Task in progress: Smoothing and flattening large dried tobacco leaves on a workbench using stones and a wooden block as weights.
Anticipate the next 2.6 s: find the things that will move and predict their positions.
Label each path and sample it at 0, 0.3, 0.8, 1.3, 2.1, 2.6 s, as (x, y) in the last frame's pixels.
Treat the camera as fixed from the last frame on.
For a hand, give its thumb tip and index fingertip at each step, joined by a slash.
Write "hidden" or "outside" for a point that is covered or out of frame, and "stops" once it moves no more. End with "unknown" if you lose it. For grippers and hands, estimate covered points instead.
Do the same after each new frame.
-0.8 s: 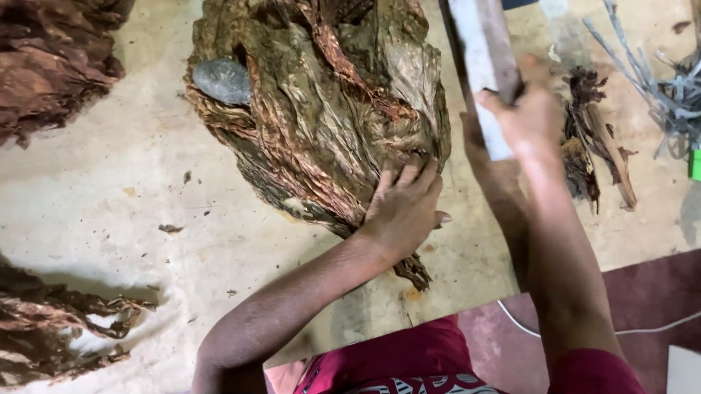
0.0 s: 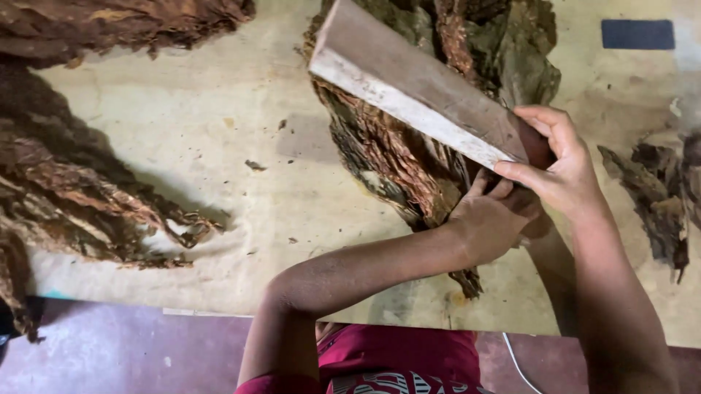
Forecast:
long wooden block: (422, 93) (420, 96) (420, 101) (402, 138) (411, 148) (421, 157)
left hand: (519, 245)/(534, 208) (460, 195)/(436, 218) (378, 121)/(363, 112) (314, 138)/(317, 119) (403, 149)/(399, 118) (395, 152)/(395, 127)
right hand: (500, 169)/(522, 112) (491, 168)/(516, 119) (490, 174)/(517, 126) (476, 185)/(484, 139) (463, 174)/(468, 151) (448, 90)/(475, 63)

